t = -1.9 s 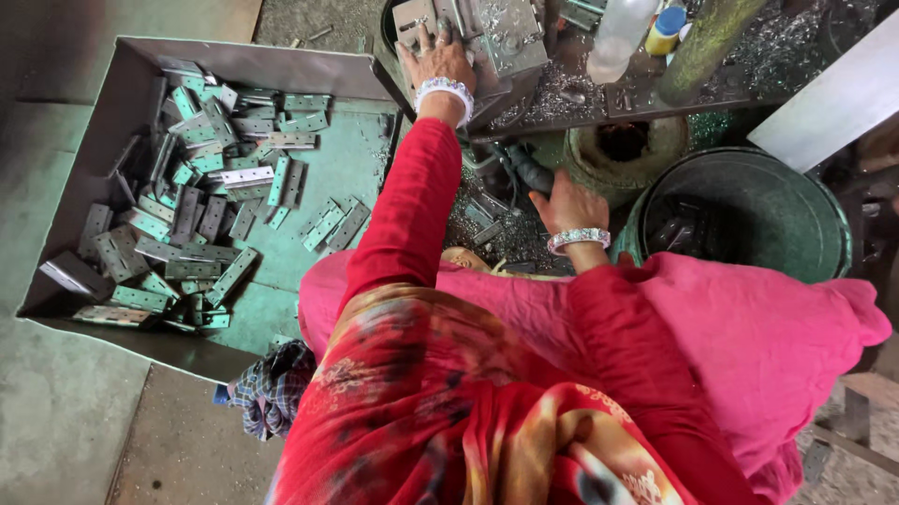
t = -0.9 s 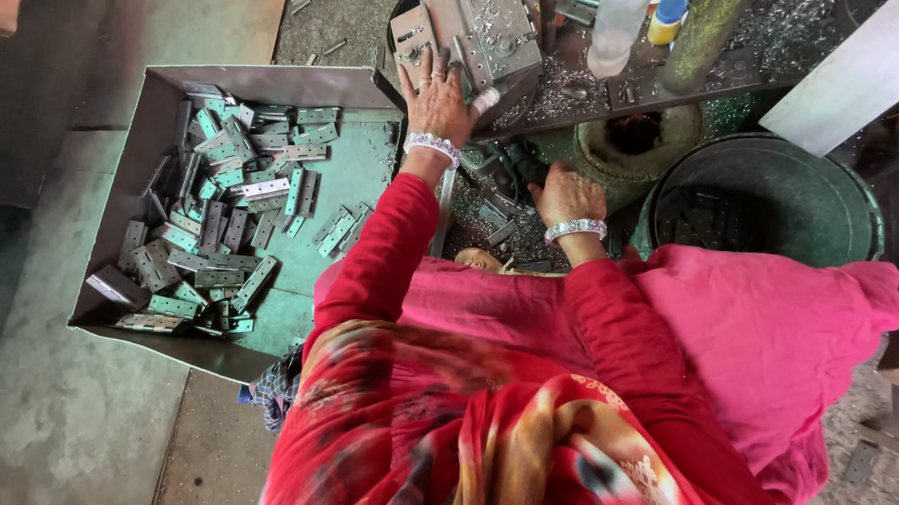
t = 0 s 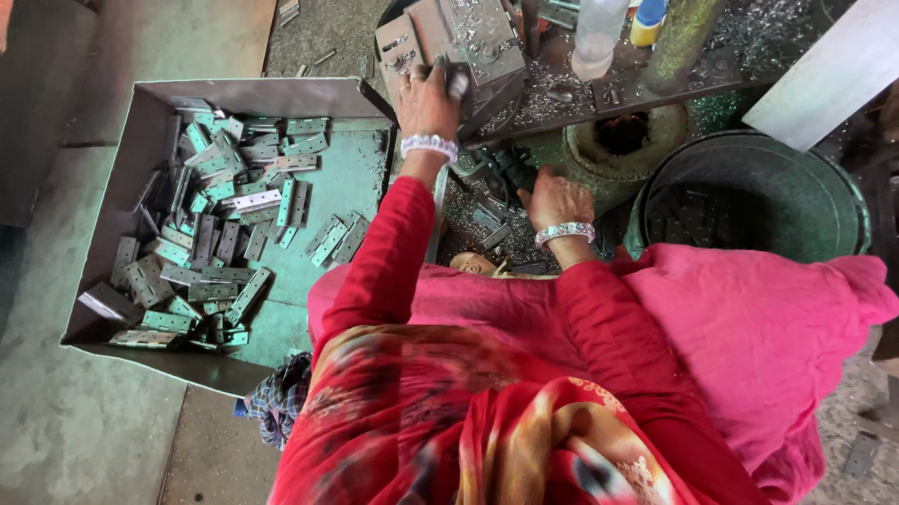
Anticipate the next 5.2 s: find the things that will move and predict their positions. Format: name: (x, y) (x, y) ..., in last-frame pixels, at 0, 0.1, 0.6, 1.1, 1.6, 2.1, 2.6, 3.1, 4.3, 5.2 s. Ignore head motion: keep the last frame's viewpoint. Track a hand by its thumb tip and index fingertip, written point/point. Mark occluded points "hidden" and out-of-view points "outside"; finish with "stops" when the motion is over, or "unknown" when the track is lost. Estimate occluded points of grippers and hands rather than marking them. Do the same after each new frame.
steel hinge: (458, 79) (459, 83) (455, 71) (448, 75) (447, 74) (433, 51) (429, 41) (434, 46) hidden hidden
small bunch of steel hinges: (337, 238) (337, 238) (337, 238) (337, 238) (337, 238) (337, 238) (337, 238) (337, 238) (339, 223) (325, 217)
left hand: (460, 84)/(445, 66) (457, 97)/(443, 73) (461, 98)/(453, 61) (472, 96)/(451, 90) (460, 104)/(451, 92) (450, 83)/(438, 68) (446, 72)/(433, 55) (445, 61)/(434, 39) (333, 222)/(319, 212) (330, 221)/(308, 224)

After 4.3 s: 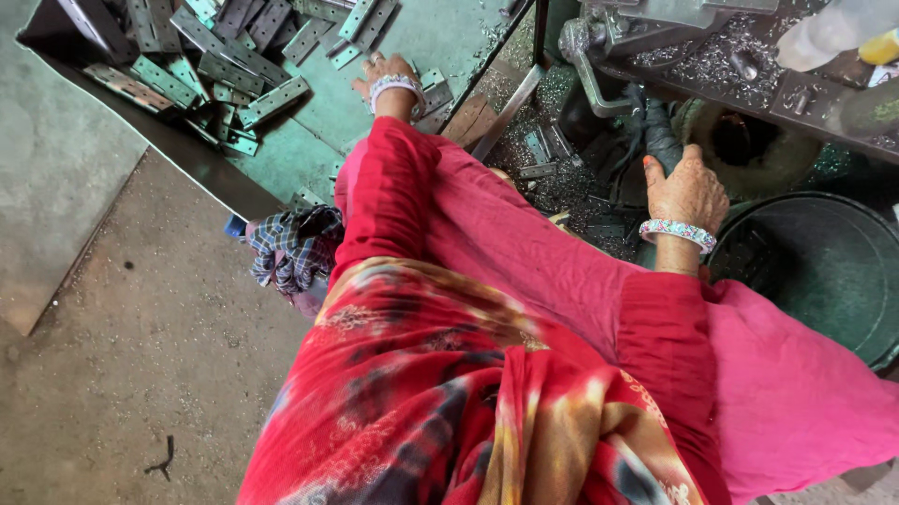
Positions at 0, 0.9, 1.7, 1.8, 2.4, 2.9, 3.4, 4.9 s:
small bunch of steel hinges: (426, 93) (414, 76) (493, 36) (572, 6) outside outside outside outside
left hand: (410, 86)/(397, 65) (409, 83)/(381, 73) (478, 40)/(470, 23) (530, 32)/(535, 6) (670, 40)/(651, 21) (680, 1)/outside outside (675, 1)/outside
right hand: (647, 160)/(686, 160) (648, 157)/(687, 158) (653, 163)/(689, 164) (656, 165)/(690, 166) (655, 169)/(692, 169) (649, 172)/(680, 176) (646, 172)/(680, 177) (654, 172)/(690, 173)

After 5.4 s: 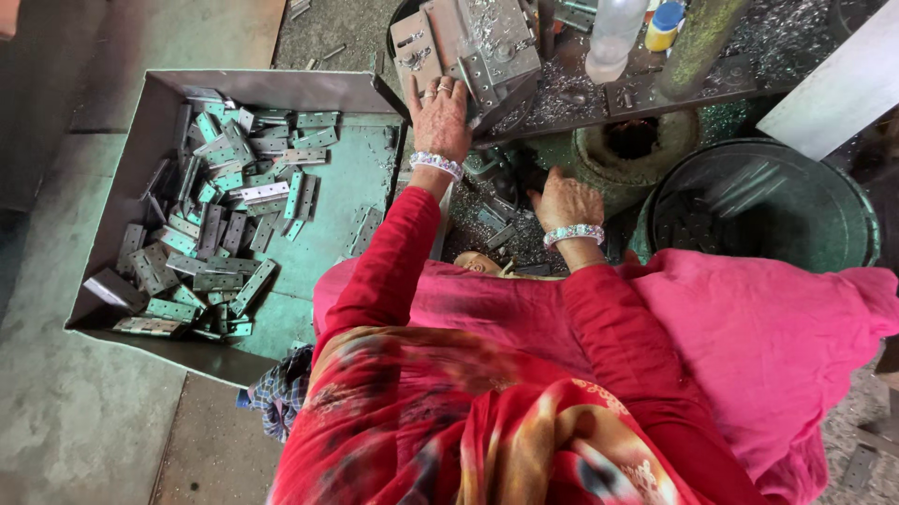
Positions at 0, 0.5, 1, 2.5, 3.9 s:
steel hinge: (478, 79) (462, 40) (458, 68) (464, 62) (463, 56)
left hand: (464, 123)/(459, 84) (474, 70)/(467, 48) (453, 81)/(433, 63) (470, 93)/(461, 82) (468, 85)/(460, 72)

